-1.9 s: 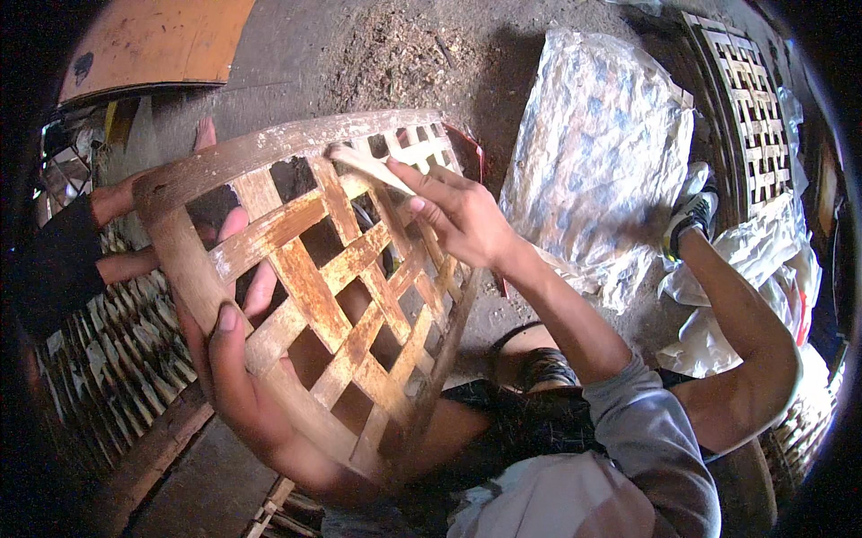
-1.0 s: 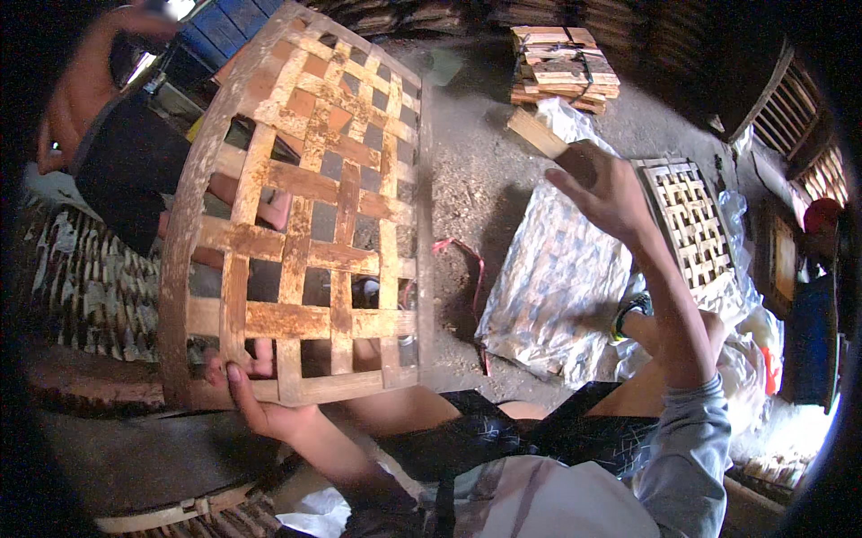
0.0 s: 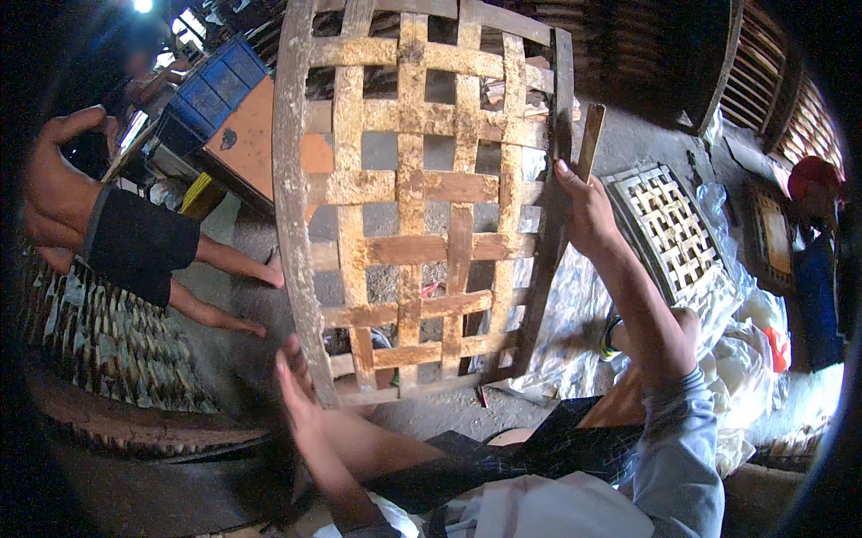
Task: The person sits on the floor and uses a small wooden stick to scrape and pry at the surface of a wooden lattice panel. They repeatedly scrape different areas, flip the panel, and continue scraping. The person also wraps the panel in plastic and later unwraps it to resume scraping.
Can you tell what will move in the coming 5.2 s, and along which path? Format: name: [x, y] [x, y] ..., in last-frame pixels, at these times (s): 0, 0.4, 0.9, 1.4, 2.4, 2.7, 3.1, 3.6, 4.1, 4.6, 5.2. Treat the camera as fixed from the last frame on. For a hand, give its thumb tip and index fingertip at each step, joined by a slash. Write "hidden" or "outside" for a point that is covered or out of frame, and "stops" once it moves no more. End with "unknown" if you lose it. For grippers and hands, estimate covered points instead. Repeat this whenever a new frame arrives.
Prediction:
woven wooden lattice panel: [424, 188] [435, 214] [449, 253] [433, 264] [391, 255] [393, 246] [392, 241] [380, 236] [388, 249] [386, 246] [377, 246]
flat wooden scraping stick: [576, 202] [583, 203] [599, 214] [554, 196] [476, 342] [471, 341] [480, 342] [461, 344] [412, 288] [405, 296] [411, 307]
left hand: [280, 363]/[288, 336] [325, 275]/[342, 272] [303, 271]/[331, 254] [305, 270]/[341, 257] [261, 304]/[292, 279] [271, 296]/[302, 274] [266, 301]/[296, 274] [272, 306]/[304, 278] [281, 284]/[292, 262] [289, 275]/[303, 260] [274, 277]/[284, 257]
right hand: [560, 161]/[547, 167] [558, 175]/[551, 179] [569, 187]/[560, 180] [536, 198]/[556, 153] [437, 346]/[418, 314] [436, 346]/[420, 313] [439, 346]/[423, 313] [425, 345]/[406, 311] [409, 295]/[388, 265] [400, 301]/[356, 271] [404, 308]/[372, 275]

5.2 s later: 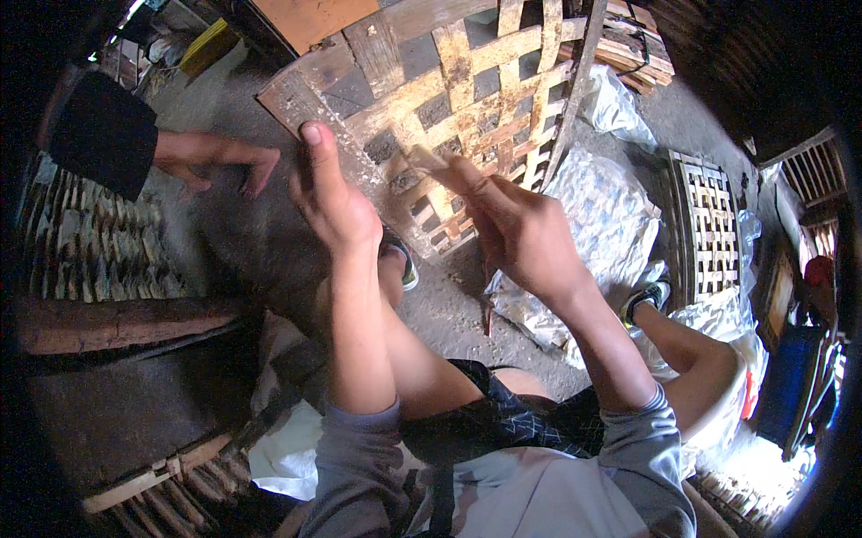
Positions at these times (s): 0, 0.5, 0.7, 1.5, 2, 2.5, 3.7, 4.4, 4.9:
woven wooden lattice panel: [469, 118] [484, 140] [480, 134] [474, 142] [472, 134] [475, 134] [446, 126] [458, 130] [459, 123]
flat wooden scraping stick: [492, 213] [482, 244] [514, 259] [485, 275] [492, 261] [483, 255] [485, 261] [443, 236] [467, 252]
left hand: [303, 126]/[318, 104] [310, 127]/[329, 109] [286, 129]/[307, 106] [279, 134]/[299, 109] [258, 138]/[282, 112] [255, 145]/[272, 111] [233, 166]/[259, 130] [230, 165]/[250, 127] [233, 162]/[261, 124]
right hand: [476, 210]/[451, 155] [473, 241]/[440, 202] [497, 261]/[480, 212] [470, 258]/[441, 215] [483, 258]/[468, 218] [467, 257]/[464, 227] [443, 246]/[448, 240] [421, 242]/[420, 224] [443, 216]/[438, 221]

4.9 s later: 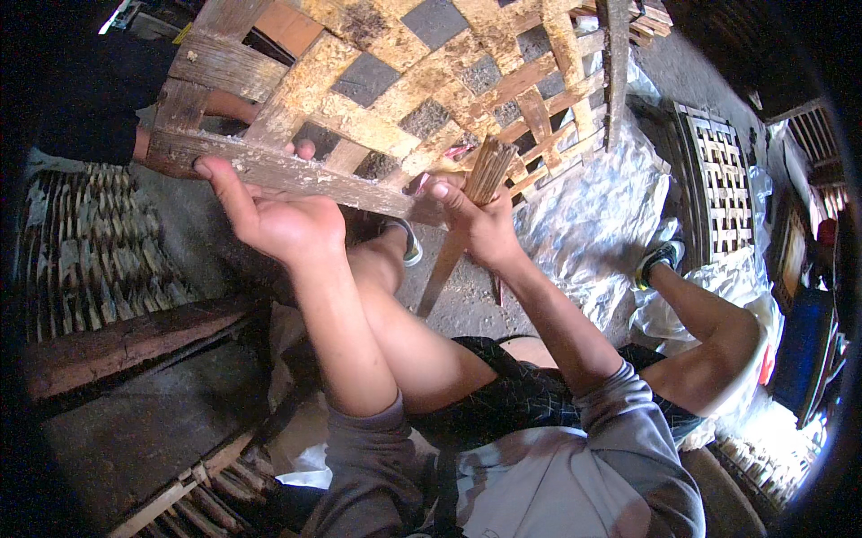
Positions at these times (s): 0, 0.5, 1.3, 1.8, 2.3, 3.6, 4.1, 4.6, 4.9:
woven wooden lattice panel: [434, 87] [414, 100] [409, 103] [407, 107] [420, 98] [412, 77] [392, 98] [409, 148] [419, 156]
flat wooden scraping stick: [462, 226] [470, 217] [555, 252] [569, 271] [565, 264] [572, 151] [587, 119] [538, 223] [524, 158]
left hand: [192, 175]/[219, 127] [170, 195]/[192, 147] [170, 192]/[195, 139] [172, 179]/[195, 136] [176, 179]/[198, 136] [266, 64]/[239, 46] outside [421, 41]/[367, 28] [426, 57]/[398, 58]
right hand: [432, 190]/[428, 195] [461, 224]/[467, 210] [492, 226]/[491, 217] [510, 230]/[502, 216] [506, 239]/[507, 231] [523, 166]/[533, 116] [574, 123]/[578, 74] [526, 162]/[525, 152] [521, 154]/[520, 122]

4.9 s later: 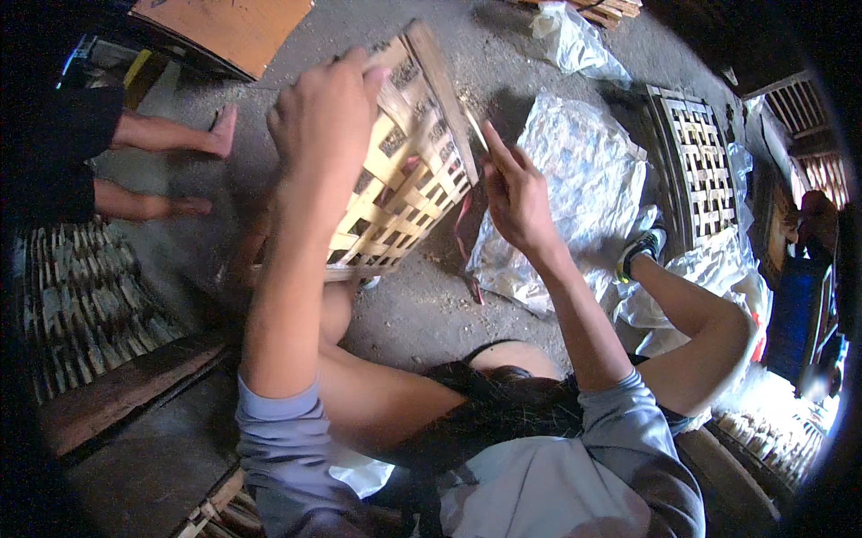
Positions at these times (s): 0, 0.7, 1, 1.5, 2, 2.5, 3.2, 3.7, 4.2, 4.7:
woven wooden lattice panel: [380, 182] [380, 194] [385, 198] [390, 204] [394, 204] [399, 199] [400, 196] [407, 195] [399, 198] [406, 197]
flat wooden scraping stick: [496, 168] [465, 162] [469, 160] [477, 173] [473, 174] [475, 182] [476, 189] [481, 193] [488, 189] [486, 200]
left hand: [377, 70]/[347, 73] [353, 87]/[327, 99] [358, 94]/[332, 106] [362, 95]/[334, 107] [366, 102]/[338, 113] [365, 98]/[332, 109] [367, 97]/[340, 105] [370, 95]/[343, 103] [372, 96]/[342, 99] [384, 97]/[354, 104]
right hand: [492, 164]/[490, 128] [461, 165]/[456, 137] [468, 170]/[464, 142] [478, 182]/[473, 158] [473, 183]/[471, 164] [478, 198]/[476, 181] [474, 196]/[475, 188] [476, 197]/[478, 193] [481, 199]/[481, 193] [497, 203]/[498, 198]

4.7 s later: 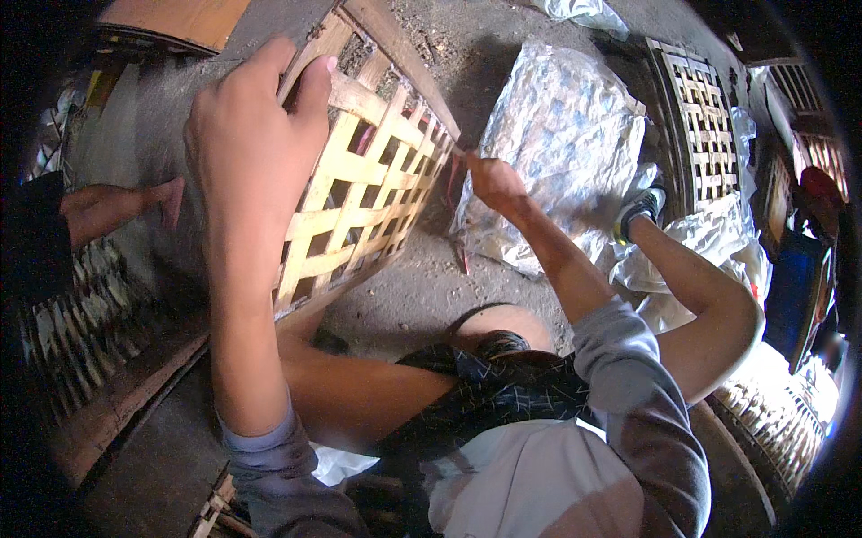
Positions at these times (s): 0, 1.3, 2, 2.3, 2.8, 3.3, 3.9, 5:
flat wooden scraping stick: [467, 157] [460, 140] [462, 133] [482, 162] [479, 163] [467, 166] [459, 152] [450, 181]
left hand: [323, 59]/[288, 74] [321, 56]/[291, 71] [331, 59]/[298, 72] [337, 55]/[304, 66] [331, 55]/[293, 67] [301, 69]/[274, 83] [303, 62]/[273, 76] [328, 58]/[292, 65]
right hand: [479, 161]/[480, 155] [457, 150]/[459, 137] [452, 133]/[456, 128] [466, 162]/[471, 157] [472, 164]/[476, 164] [463, 167]/[467, 168] [453, 154]/[461, 154] [428, 118]/[436, 122]

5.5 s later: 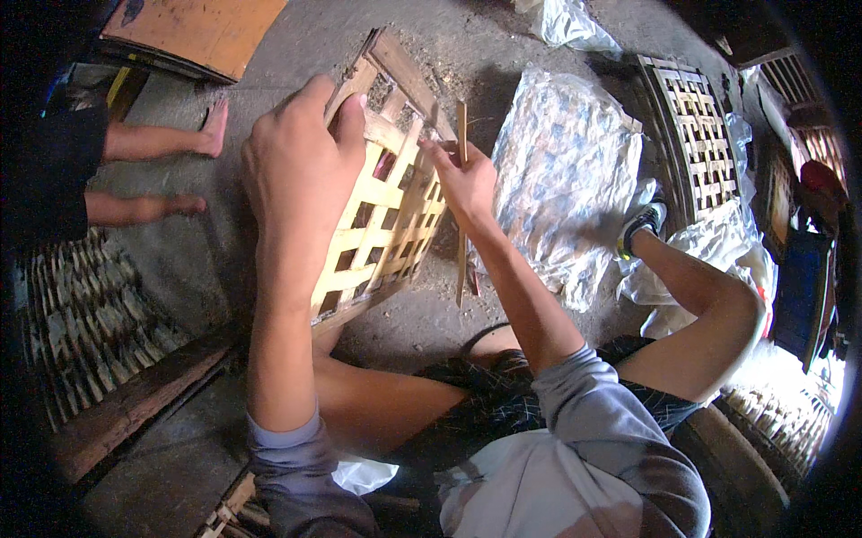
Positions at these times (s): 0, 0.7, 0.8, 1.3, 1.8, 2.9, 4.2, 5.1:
woven wooden lattice panel: [380, 195] [384, 199] [373, 200] [380, 198] [377, 200] [382, 205] [343, 230] [328, 257]
flat wooden scraping stick: [462, 202] [453, 144] [457, 141] [463, 173] [450, 138] [456, 223] [402, 287] [399, 291]
left hand: [351, 101]/[325, 109] [362, 97]/[338, 104] [346, 100]/[322, 109] [348, 98]/[321, 106] [355, 100]/[328, 111] [345, 101]/[317, 108] [290, 205]/[274, 154] [276, 228]/[261, 164]
right hand: [431, 149]/[439, 153] [434, 134]/[444, 144] [440, 118]/[446, 134] [427, 143]/[441, 129] [415, 133]/[430, 125] [433, 222]/[440, 210] [399, 296]/[392, 269] [409, 301]/[391, 288]

